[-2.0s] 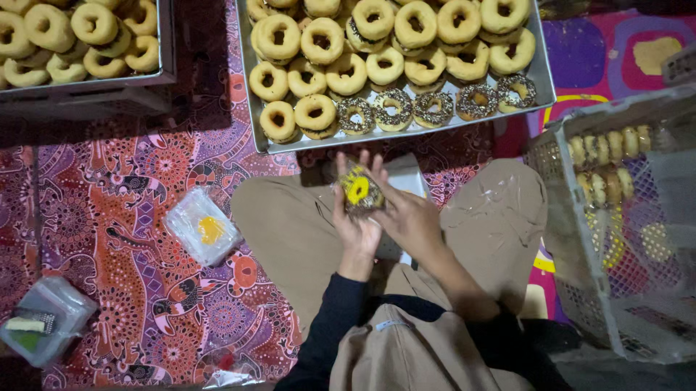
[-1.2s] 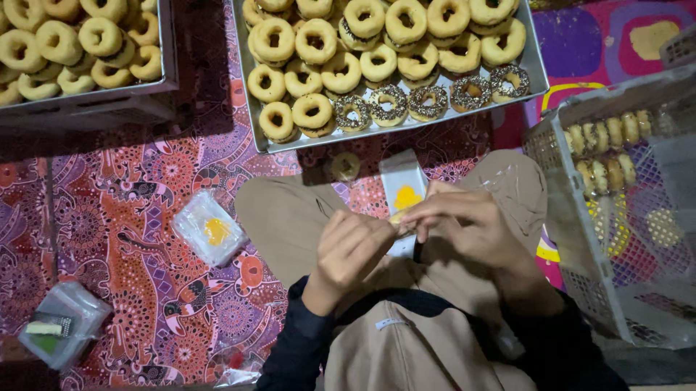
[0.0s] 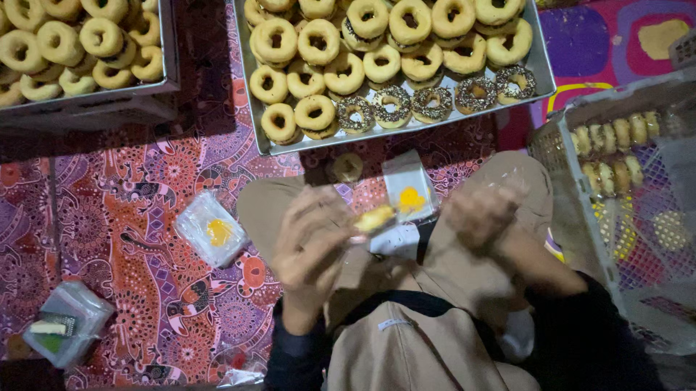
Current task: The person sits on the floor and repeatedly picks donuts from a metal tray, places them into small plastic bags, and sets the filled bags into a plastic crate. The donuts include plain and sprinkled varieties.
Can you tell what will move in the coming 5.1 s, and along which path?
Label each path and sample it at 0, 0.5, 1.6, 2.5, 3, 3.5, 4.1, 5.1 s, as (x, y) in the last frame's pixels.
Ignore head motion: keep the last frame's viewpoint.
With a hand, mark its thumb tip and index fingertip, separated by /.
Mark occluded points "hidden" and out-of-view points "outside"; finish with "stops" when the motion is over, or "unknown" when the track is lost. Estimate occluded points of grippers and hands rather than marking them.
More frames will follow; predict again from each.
sprinkled donut in a clear bag: (374, 219) (335, 190) (353, 169) (353, 169) (353, 169) (353, 169) (353, 169) hidden
chocolate sprinkled donut: (315, 113) (315, 113) (315, 113) (327, 116) (326, 176) (417, 268) (351, 236) (356, 165)
clear plastic bag with yellow logo: (409, 190) (409, 190) hidden (288, 183) (320, 172) (417, 269) (351, 231) (355, 159)
left hand: (353, 231)/(340, 209) (311, 166)/(309, 166) (413, 178)/(416, 175) (259, 190)/(276, 172) (316, 175)/(305, 151) (391, 242)/(380, 234) (324, 223)/(318, 203) (342, 167)/(329, 165)
right hand: (449, 175)/(446, 161) (350, 163)/(349, 166) (416, 199)/(407, 191) (330, 132)/(333, 98) (361, 193)/(360, 179) (417, 226)/(407, 208) (442, 205)/(435, 186) (365, 163)/(376, 163)

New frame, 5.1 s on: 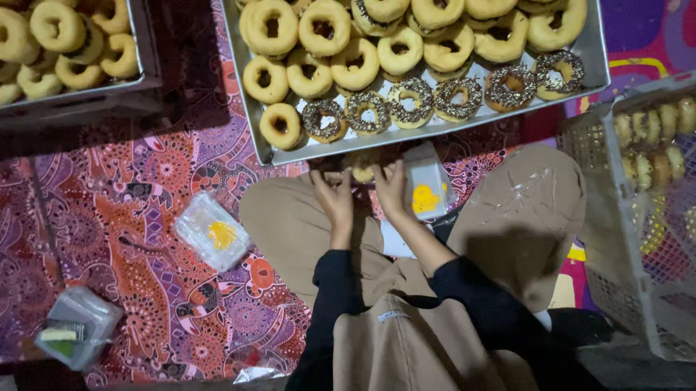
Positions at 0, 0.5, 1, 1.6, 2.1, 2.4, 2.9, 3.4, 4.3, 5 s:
wrapped donut: hidden hidden outside outside (695, 156) stops
chocolate sprinkled donut: (362, 165) (377, 167) outside outside stops
chocolate sprinkled donut: (281, 125) (281, 125) (281, 125) (281, 125) (281, 125) (281, 125) (286, 120) (343, 197) (431, 275) (374, 291)
clear plastic bag with yellow logo: (362, 165) (381, 167) outside hidden hidden hidden hidden hidden hidden hidden
clear plastic bag with yellow logo: (424, 190) (424, 190) (424, 190) (424, 190) (426, 187) (441, 173) (301, 213) (312, 195) (431, 279) (374, 293)
left hand: (347, 171)/(332, 169) (366, 163)/(366, 160) (481, 197)/(476, 179) (420, 212)/(411, 191) (408, 188)/(401, 174) (447, 199)/(453, 190) (277, 207)/(284, 197) (277, 203)/(283, 177) (419, 301)/(410, 296) (370, 305)/(367, 293)
right hand: (372, 163)/(385, 161) (374, 176)/(403, 152) outside (668, 143)/(670, 123) (424, 175)/(424, 176) (439, 202)/(430, 184) (291, 158)/(301, 130) (331, 231)/(337, 179) (461, 296)/(459, 284) (524, 188)/(533, 179)

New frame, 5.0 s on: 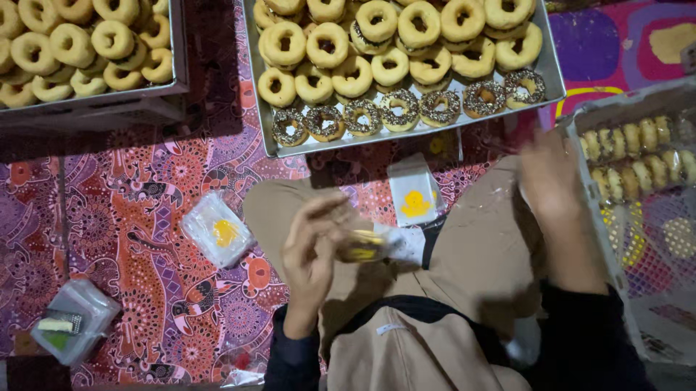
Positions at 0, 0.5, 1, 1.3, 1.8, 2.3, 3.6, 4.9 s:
chocolate sprinkled donut: (362, 245) (334, 189) (346, 179) (352, 174) (361, 167) stops
clear plastic bag with yellow logo: (362, 245) (334, 188) (346, 179) (353, 174) (361, 167) stops
clear plastic bag with yellow logo: (439, 146) (439, 146) (445, 154) (449, 159) (442, 175) (423, 201) (423, 238) (418, 163)
left hand: (355, 233)/(353, 222) (320, 182)/(316, 184) (353, 163)/(345, 164) (400, 159)/(382, 171) (429, 162)/(443, 166) (393, 179)/(408, 185) (390, 203)/(405, 205) (466, 208)/(473, 195)
right hand: (496, 170)/(504, 161) (353, 181)/(358, 189) (427, 132)/(431, 128) (446, 147)/(450, 138) (456, 177)/(460, 156) (481, 182)/(478, 172) (407, 224)/(396, 202) (432, 203)/(419, 176)

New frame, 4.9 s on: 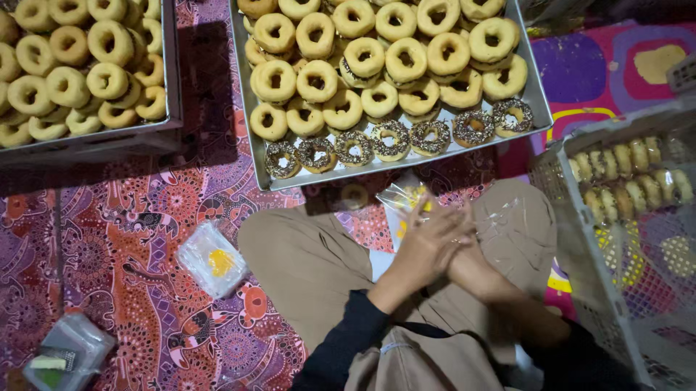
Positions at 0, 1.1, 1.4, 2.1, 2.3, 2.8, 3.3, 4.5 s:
chocolate sprinkled donut: (406, 59) (366, 213) (336, 210) (429, 280) (420, 275) (376, 295) (320, 235) hidden
clear plastic bag with yellow logo: (410, 200) (351, 211) (337, 222) (430, 304) (421, 297) (378, 321) (319, 235) hidden
clear plastic bag with yellow logo: hidden hidden hidden (410, 227) (410, 227) (410, 227) (410, 227) (371, 193)
left hand: (459, 246)/(465, 232) (315, 198)/(331, 189) (324, 211)/(311, 181) (415, 297)/(409, 282) (407, 309)/(409, 302) (366, 323)/(365, 319) (305, 241)/(303, 242) (339, 182)/(349, 172)
right hand: (425, 239)/(411, 212) (373, 239)/(384, 205) (382, 243)/(375, 224) (448, 276)/(448, 242) (439, 294)/(422, 288) (477, 229)/(475, 218) (335, 238)/(333, 241) (405, 233)/(378, 211)

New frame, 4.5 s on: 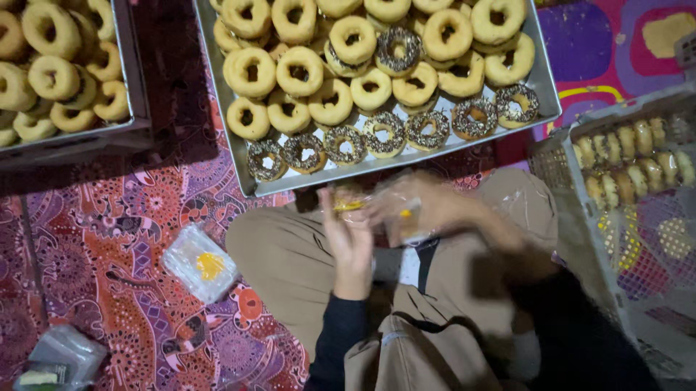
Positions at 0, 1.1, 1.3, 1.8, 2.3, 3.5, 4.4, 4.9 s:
chocolate sprinkled donut: (447, 34) (351, 246) (321, 244) (398, 346) (413, 316) (367, 198) hidden hidden
clear plastic bag with yellow logo: (357, 203) (327, 248) (322, 262) (397, 370) (409, 346) (367, 198) hidden hidden
left hand: (321, 191)/(331, 181) (299, 238)/(298, 204) (307, 262)/(307, 211) (358, 331)/(363, 294) (396, 383)/(384, 373) (352, 187)/(340, 195) (398, 207)/(395, 192) (407, 235)/(401, 215)
right hand: (394, 247)/(364, 223) (368, 284)/(369, 246) (372, 282)/(353, 253) (404, 353)/(389, 340) (417, 367)/(412, 360) (361, 192)/(374, 193) (602, 211)/(628, 203) (404, 208)/(402, 191)

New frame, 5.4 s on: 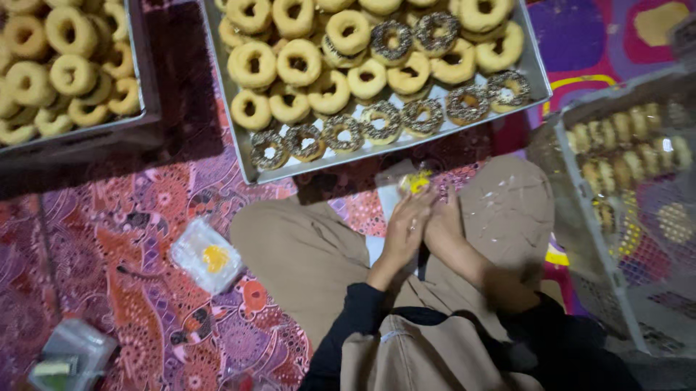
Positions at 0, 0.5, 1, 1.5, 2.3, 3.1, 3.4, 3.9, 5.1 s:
chocolate sprinkled donut: (485, 9) (490, 3) (396, 217) (374, 233) (369, 327) (317, 264) (339, 271) (322, 236) (356, 185)
clear plastic bag with yellow logo: (413, 182) (356, 205) (351, 198) (357, 235) (370, 322) (318, 264) (338, 273) (322, 236) (356, 185)
clear plastic bag with yellow logo: hidden (406, 206) (406, 206) (406, 206) (406, 206) (406, 206) (406, 206) (406, 206) (364, 207)
left hand: (421, 210)/(416, 191) (334, 200)/(342, 195) (327, 200)/(338, 180) (357, 235)/(337, 211) (346, 293)/(348, 289) (284, 247)/(287, 247) (297, 230)/(300, 233) (301, 231)/(296, 237) (341, 194)/(348, 190)
right hand: (414, 212)/(412, 193) (462, 23)/outside (400, 229)/(408, 193) (395, 259)/(385, 248) (446, 246)/(441, 224) (398, 237)/(406, 241) (393, 224)/(408, 224) (343, 232)/(342, 236) (447, 147)/(458, 120)

